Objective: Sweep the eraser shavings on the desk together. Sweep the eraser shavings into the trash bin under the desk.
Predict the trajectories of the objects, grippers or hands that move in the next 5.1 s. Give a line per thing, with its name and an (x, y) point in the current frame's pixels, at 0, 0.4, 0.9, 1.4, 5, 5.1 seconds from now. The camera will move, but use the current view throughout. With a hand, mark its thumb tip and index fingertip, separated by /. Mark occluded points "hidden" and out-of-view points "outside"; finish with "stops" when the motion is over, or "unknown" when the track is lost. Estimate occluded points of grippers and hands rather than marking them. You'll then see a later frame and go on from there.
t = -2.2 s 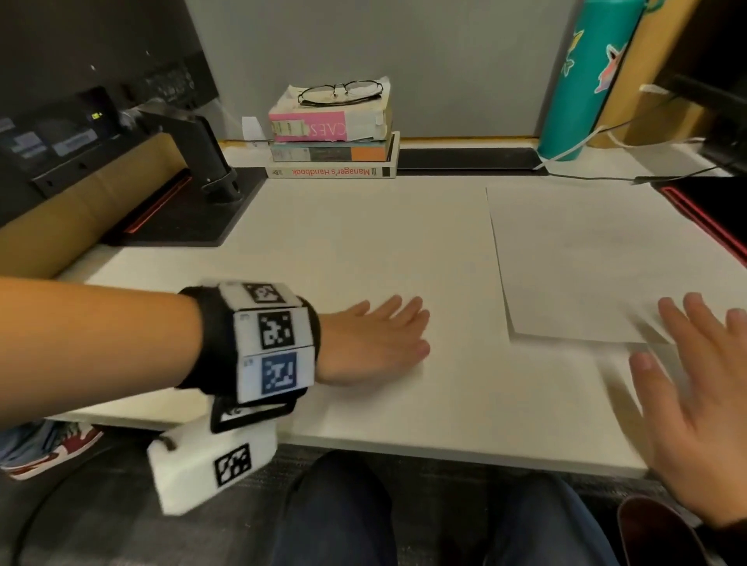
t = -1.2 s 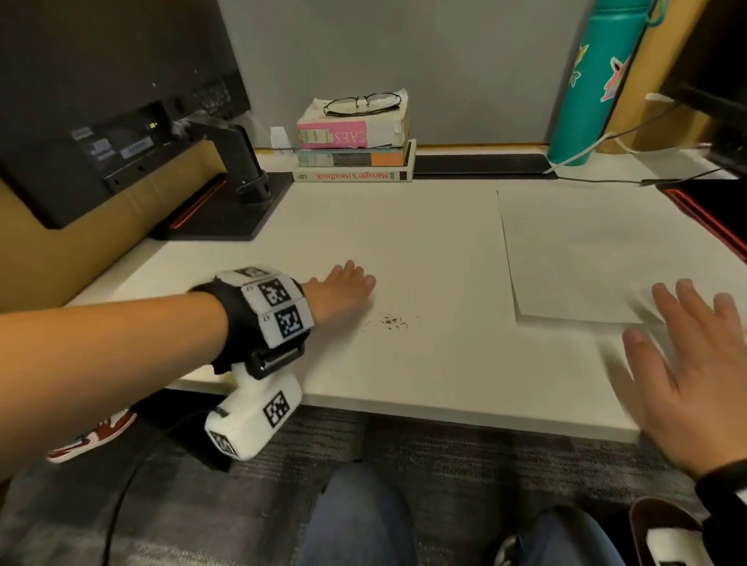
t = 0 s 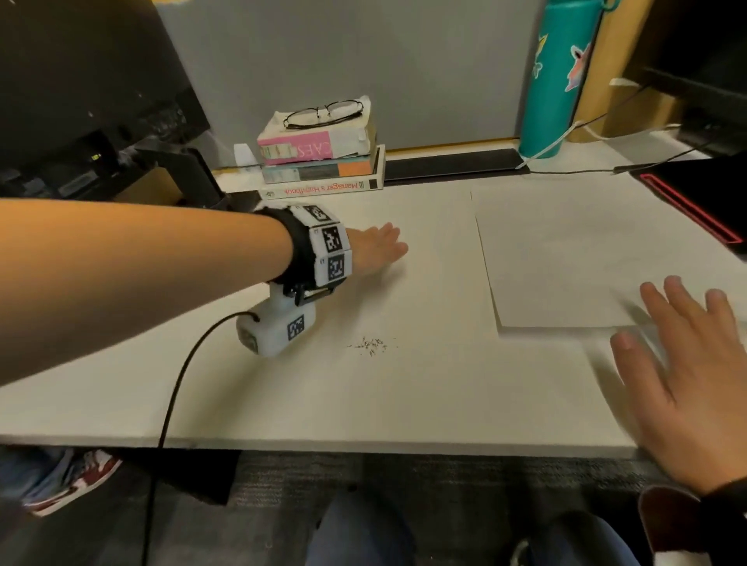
dark brown trash bin: (670, 520) (670, 520) (670, 520) (670, 520) (503, 477) (490, 476)
left hand: (391, 256)/(386, 242) (390, 297)/(395, 267) (388, 371)/(417, 332) (327, 350)/(348, 311) (405, 315)/(413, 293) (382, 311)/(388, 289)
right hand: (624, 338)/(639, 291) (623, 338)/(640, 288) (621, 336)/(641, 288) (620, 336)/(642, 285) (592, 521)/(586, 505) (565, 514)/(566, 499)

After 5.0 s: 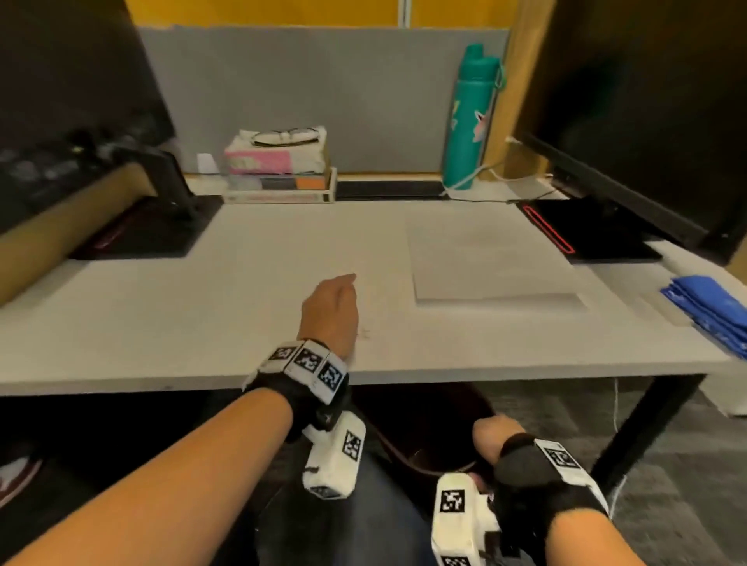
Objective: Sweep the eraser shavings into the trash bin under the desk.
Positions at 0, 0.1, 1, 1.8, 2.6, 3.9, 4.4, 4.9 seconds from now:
dark brown trash bin: (423, 429) (409, 430) (395, 429) (408, 436) (457, 416) hidden hidden (570, 501)
left hand: (348, 287)/(355, 274) (331, 285)/(336, 272) (358, 318)/(368, 290) (428, 384)/(435, 361) (442, 434)/(455, 414) unknown
right hand: (475, 434)/(475, 432) (456, 428)/(461, 426) (436, 416)/(423, 413) (442, 449)/(433, 441) (456, 435)/(442, 433) unknown

